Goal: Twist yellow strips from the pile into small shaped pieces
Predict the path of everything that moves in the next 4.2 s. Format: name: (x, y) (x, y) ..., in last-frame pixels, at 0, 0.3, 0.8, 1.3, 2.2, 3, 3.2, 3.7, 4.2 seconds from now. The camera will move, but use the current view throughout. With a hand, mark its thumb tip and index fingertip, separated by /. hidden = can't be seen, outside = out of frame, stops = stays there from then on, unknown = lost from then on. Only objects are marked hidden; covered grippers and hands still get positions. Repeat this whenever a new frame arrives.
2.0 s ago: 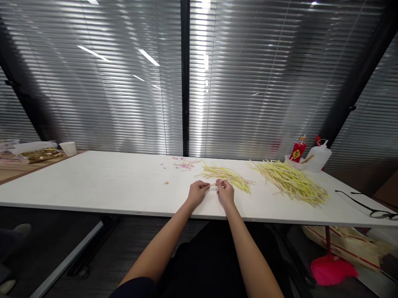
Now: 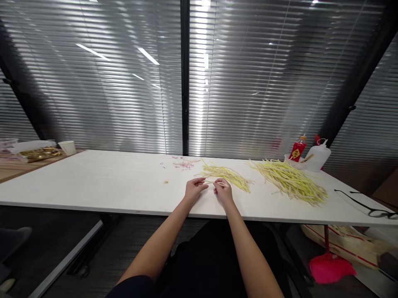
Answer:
right hand: (214, 183)/(216, 183) (214, 181)/(214, 181) (216, 179)/(215, 183) (220, 178)/(221, 177) (222, 178)/(220, 179) (227, 176)/(226, 178) (222, 177)/(221, 179) (216, 180)/(216, 182) (213, 182)/(211, 181)

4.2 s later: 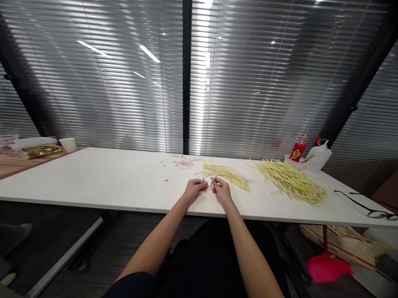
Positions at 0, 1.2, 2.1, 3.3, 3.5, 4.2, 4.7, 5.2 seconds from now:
pale yellow strip: hidden hidden hidden hidden hidden hidden (230, 165) (232, 156)
left hand: (208, 184)/(207, 185) (206, 181)/(205, 182) (201, 176)/(204, 175) (198, 179)/(195, 171) (201, 174)/(202, 171) (225, 179)/(227, 171) (229, 161)/(228, 164) (229, 157)/(230, 158)
right hand: (213, 181)/(211, 180) (208, 185)/(204, 183) (209, 183)/(207, 186) (224, 178)/(224, 174) (225, 180)/(225, 176) (224, 180)/(223, 177) (224, 180)/(224, 177) (226, 177)/(224, 175)

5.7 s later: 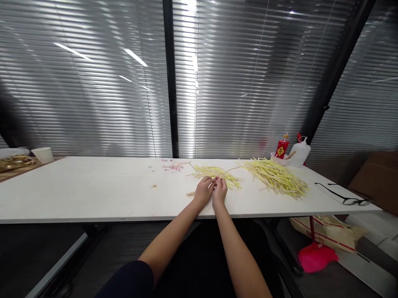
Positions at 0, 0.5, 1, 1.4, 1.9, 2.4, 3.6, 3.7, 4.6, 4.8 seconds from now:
pale yellow strip: (216, 177) (209, 183) (204, 184) (199, 181) (197, 182) (197, 183) (192, 182) stops
left hand: (215, 182)/(218, 181) (199, 178)/(202, 175) (199, 177)/(188, 171) (194, 178)/(192, 174) (193, 176)/(193, 177) (193, 176)/(193, 176) (182, 175)/(180, 176) stops
right hand: (220, 178)/(216, 178) (222, 180)/(219, 179) (214, 179)/(209, 179) (207, 181)/(204, 183) (204, 182)/(201, 184) (202, 184)/(200, 186) (200, 187)/(199, 180) (199, 187)/(198, 181) (200, 186)/(200, 181) (202, 184)/(201, 182)

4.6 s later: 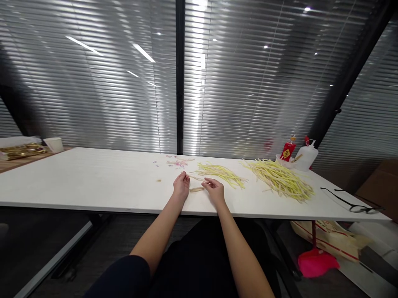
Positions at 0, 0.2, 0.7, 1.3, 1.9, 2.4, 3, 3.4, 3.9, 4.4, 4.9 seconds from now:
pale yellow strip: (196, 178) (197, 178) (200, 177) (202, 178) (208, 179) (208, 180) (203, 182) (204, 183) (205, 185) (204, 180) (202, 179)
left hand: (186, 172)/(184, 174) (186, 172)/(184, 174) (192, 173)/(190, 173) (197, 175)/(195, 176) (202, 178)/(201, 179) (201, 177)/(200, 178) (201, 178)/(201, 180) (203, 180)/(203, 181) (202, 179)/(204, 181) (199, 176)/(199, 176) (199, 176)/(198, 176)
right hand: (203, 183)/(204, 179) (206, 181)/(205, 179) (208, 180)/(209, 176) (207, 180)/(206, 179) (214, 176)/(214, 178) (211, 179)/(210, 180) (206, 185)/(208, 188) (207, 186)/(208, 188) (206, 185)/(208, 187) (207, 181)/(208, 178) (205, 182)/(205, 178)

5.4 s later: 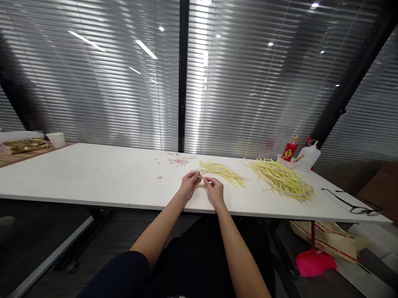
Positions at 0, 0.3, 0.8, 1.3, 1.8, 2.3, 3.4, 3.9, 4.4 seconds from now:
pale yellow strip: (203, 178) (203, 178) (205, 179) (202, 183) stops
left hand: (199, 174)/(199, 174) (200, 174)/(199, 174) (202, 176)/(201, 177) (199, 183)/(200, 185) (199, 186)/(201, 186) (198, 186)/(203, 182) (199, 186)/(200, 187) stops
right hand: (205, 180)/(204, 178) (207, 180)/(205, 180) (209, 179)/(206, 180) (207, 182)/(205, 182) (208, 181)/(207, 181) (202, 183)/(202, 183) (202, 184)/(202, 185) (202, 184)/(202, 185) (215, 176)/(219, 175)

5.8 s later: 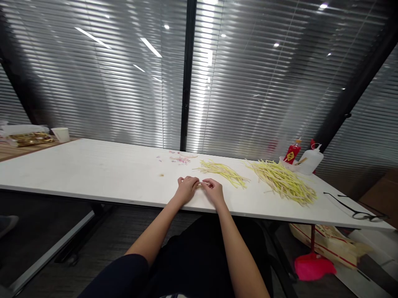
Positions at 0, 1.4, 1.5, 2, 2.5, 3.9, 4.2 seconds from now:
right hand: (202, 183)/(202, 181) (204, 181)/(204, 183) (205, 181)/(204, 183) (205, 181)/(204, 183) (206, 180)/(205, 183) (212, 178)/(210, 176) (211, 178)/(208, 179)

